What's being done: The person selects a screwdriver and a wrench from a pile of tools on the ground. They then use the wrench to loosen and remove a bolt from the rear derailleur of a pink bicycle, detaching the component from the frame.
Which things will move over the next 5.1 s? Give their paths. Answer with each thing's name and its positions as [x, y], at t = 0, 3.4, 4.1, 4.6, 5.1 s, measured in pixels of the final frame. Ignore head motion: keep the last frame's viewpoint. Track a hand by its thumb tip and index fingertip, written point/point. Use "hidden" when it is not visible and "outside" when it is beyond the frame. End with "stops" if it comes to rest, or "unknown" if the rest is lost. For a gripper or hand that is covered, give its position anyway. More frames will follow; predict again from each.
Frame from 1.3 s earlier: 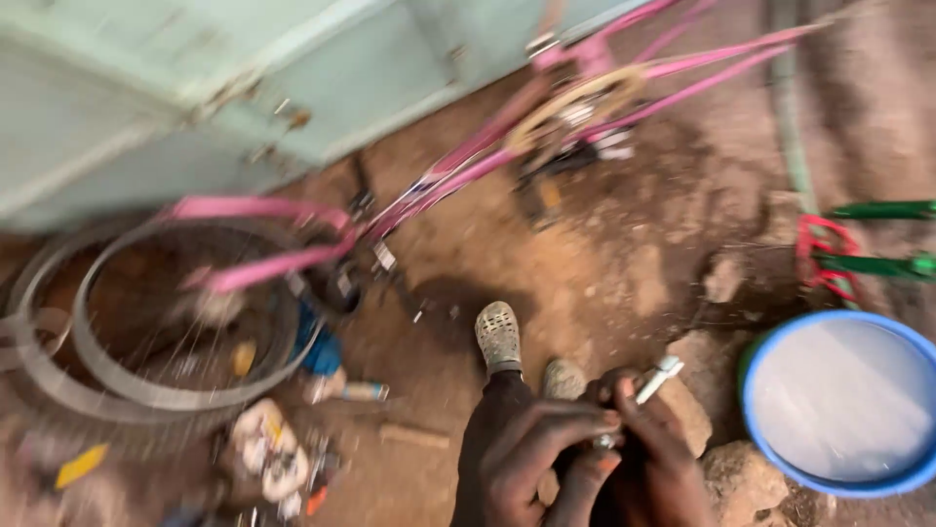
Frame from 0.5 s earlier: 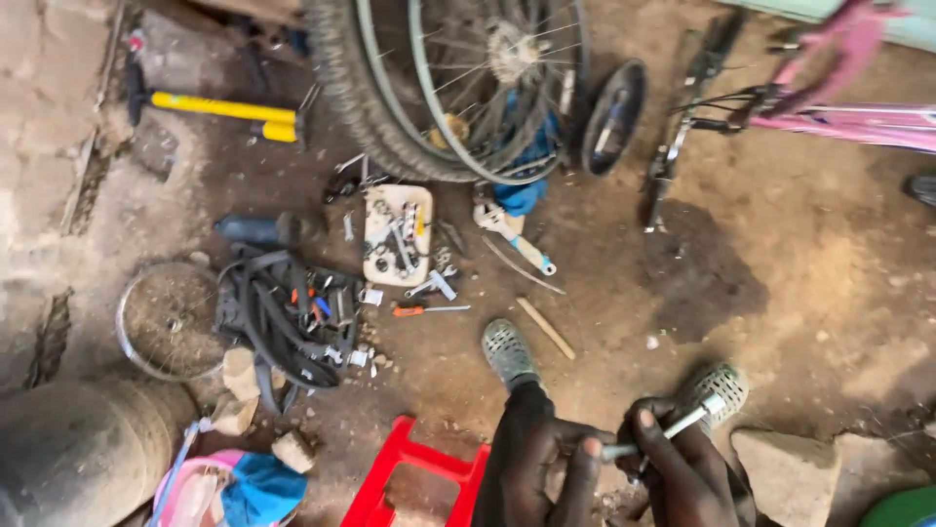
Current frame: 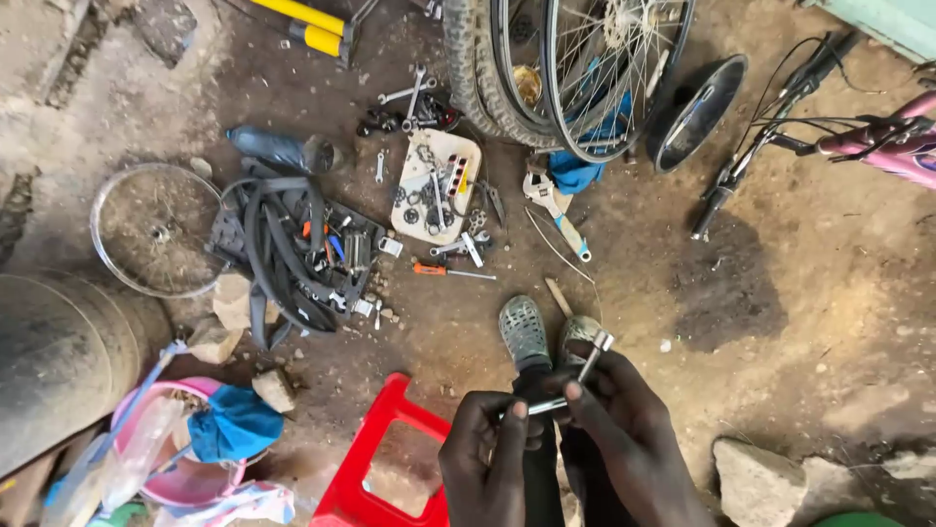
Y-shaped socket wrench: [570, 392] hidden hidden [432, 248] [406, 263]
right hand: [573, 393]/[568, 362] [530, 195]/[548, 196] [464, 216]/[472, 212] [436, 257]/[438, 264] [396, 261]/[401, 273]

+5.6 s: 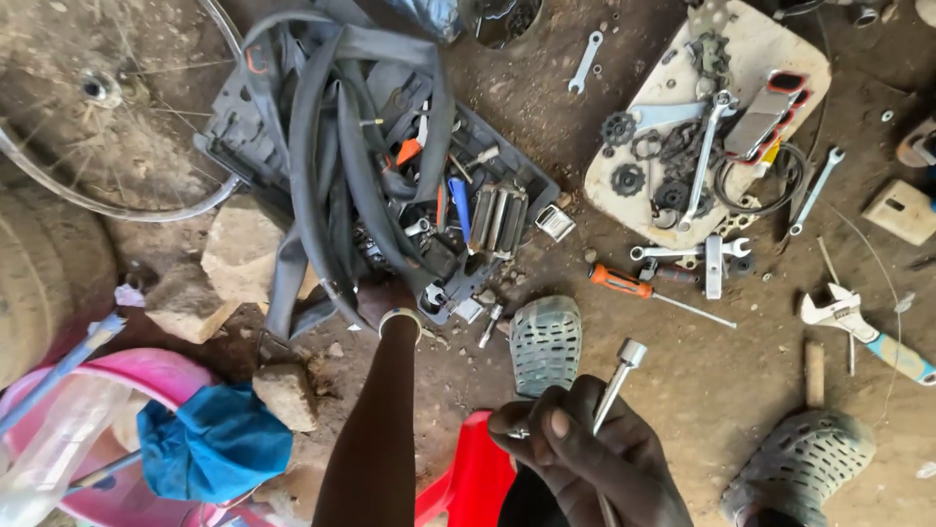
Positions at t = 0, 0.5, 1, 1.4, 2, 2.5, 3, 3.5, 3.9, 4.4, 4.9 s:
Y-shaped socket wrench: [604, 414] [576, 377] [468, 287] [486, 343] [556, 380] [692, 399] [759, 370] [781, 310] [814, 256] stops
silver double-ended ring spanner: hidden hidden [400, 237] [394, 246] [402, 393] [614, 439] [762, 476] [907, 523] outside hidden hidden
left hand: [391, 277]/[385, 281] [404, 270]/[398, 275] [400, 263]/[393, 276] [399, 269]/[365, 279] [401, 396]/[419, 430] [527, 505]/[580, 513] outside/[673, 509] outside outside unknown
right hand: [553, 416]/[572, 446] [506, 388]/[517, 403] [410, 277]/[410, 288] [429, 327]/[431, 339] [510, 361]/[496, 363] [685, 390]/[639, 377] [825, 377]/[775, 361] [864, 341]/[871, 398] outside unknown

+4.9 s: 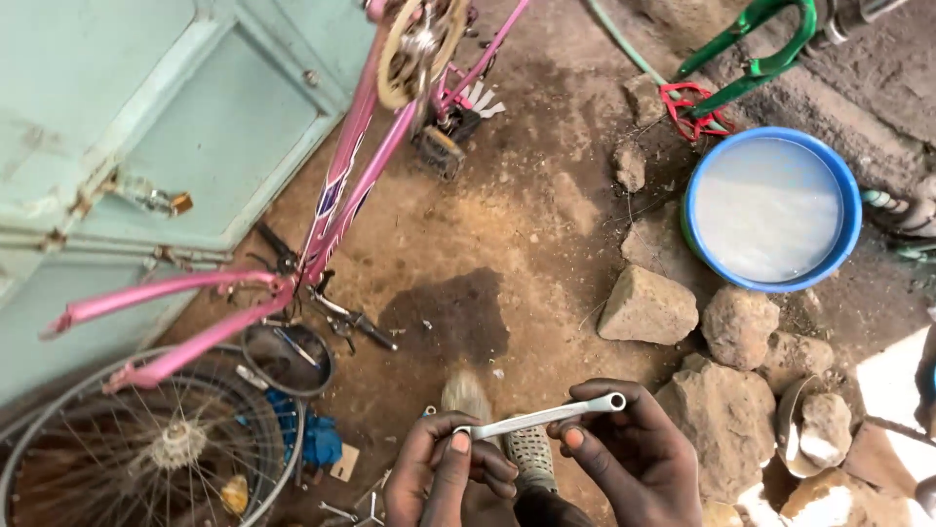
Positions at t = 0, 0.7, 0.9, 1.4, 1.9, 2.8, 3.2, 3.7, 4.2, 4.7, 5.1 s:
silver double-ended ring spanner: [538, 417] [549, 148] [616, 75] outside outside outside outside outside outside outside outside
left hand: [460, 433]/[479, 427] [539, 72]/[558, 87] outside outside outside outside outside outside outside outside outside
right hand: [568, 437]/[575, 398] [558, 164]/[547, 170] [631, 62]/[618, 72] outside outside outside outside outside outside outside outside

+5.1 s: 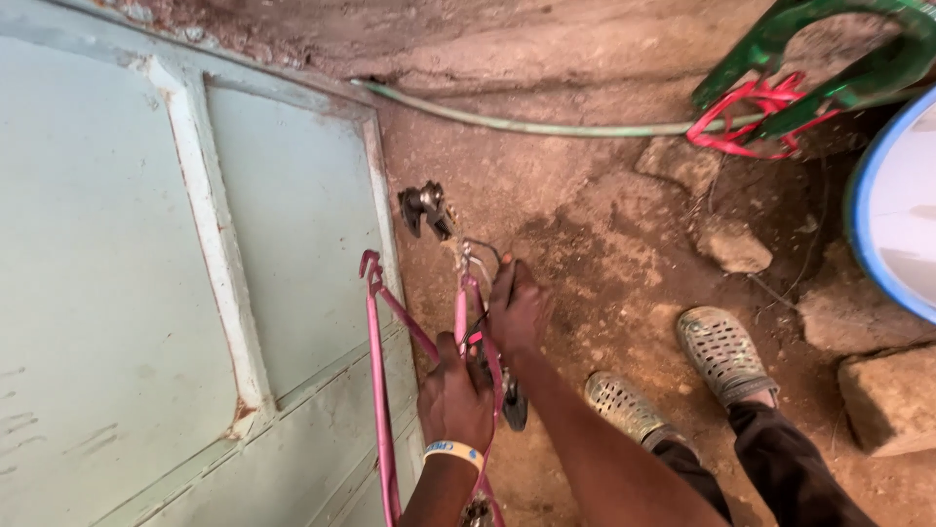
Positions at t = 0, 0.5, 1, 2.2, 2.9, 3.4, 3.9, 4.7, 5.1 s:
silver double-ended ring spanner: [486, 274] [539, 222] [509, 289] [509, 256] [480, 286] [505, 234] [509, 239] [496, 243] [495, 290]
left hand: [467, 362]/[455, 348] [468, 356]/[457, 346] [469, 367]/[455, 351] [470, 358]/[457, 349] [488, 362]/[464, 351] [474, 354]/[462, 345] [475, 352]/[463, 339] [424, 187]/[419, 169] [413, 213]/[411, 194]
right hand: [512, 260]/[497, 289] [530, 235]/[529, 248] [524, 311]/[506, 313] [525, 256]/[523, 277] [482, 283]/[480, 304] [512, 234]/[513, 242] [489, 245]/[482, 246] [464, 258]/[462, 261] [499, 269]/[480, 286]

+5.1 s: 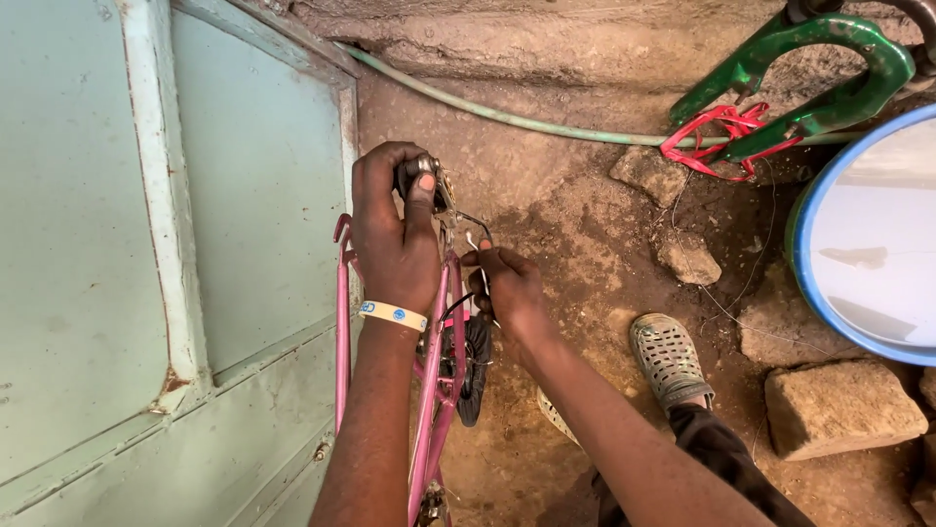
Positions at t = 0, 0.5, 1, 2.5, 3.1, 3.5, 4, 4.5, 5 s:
silver double-ended ring spanner: [481, 272] [474, 254] [484, 273] [491, 228] [486, 235] [487, 222] [491, 225] [502, 218] [492, 224]
rear derailleur: [429, 183] [431, 170] [433, 173] [438, 154] [440, 162] [446, 151] [435, 150] [467, 147] [446, 148]
left hand: [416, 175]/[418, 153] [421, 154]/[422, 135] [414, 165]/[418, 132] [429, 142]/[430, 108] [433, 182]/[377, 125] [451, 186]/[456, 182] [447, 197]/[448, 179] [471, 197]/[470, 176] [452, 201]/[449, 180]
right hand: [487, 251]/[465, 267] [475, 238]/[478, 250] [478, 242]/[477, 247] [463, 223]/[459, 224] [458, 236]/[455, 229] [453, 221]/[450, 222] [455, 220]/[453, 218] [469, 222]/[465, 230] [462, 220]/[456, 214]

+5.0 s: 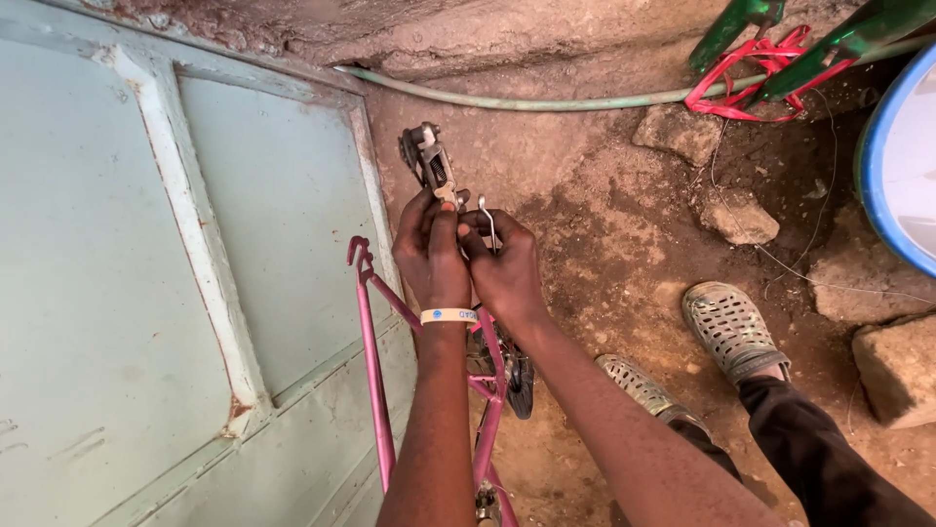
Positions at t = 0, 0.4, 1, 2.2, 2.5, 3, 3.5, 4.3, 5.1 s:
silver double-ended ring spanner: [490, 227] [484, 224] [486, 222] [492, 230] [487, 229] [490, 229] [504, 231] hidden [600, 301]
rear derailleur: [429, 161] [428, 162] [428, 162] [431, 166] [429, 164] [428, 165] [439, 166] [665, 281] [461, 221]
left hand: [444, 212]/[440, 190] [449, 213]/[444, 189] [452, 200]/[444, 188] [454, 200]/[446, 193] [451, 199]/[442, 193] [454, 196]/[448, 188] [465, 202]/[459, 193] [635, 291]/[620, 263] [566, 233]/[557, 231]
right hand: [459, 228]/[453, 223] [458, 233]/[452, 238] [458, 235]/[452, 230] [460, 241]/[456, 233] [453, 235]/[450, 240] [458, 234]/[451, 244] [482, 238]/[471, 240] [625, 307]/[610, 307] [585, 275]/[585, 280]

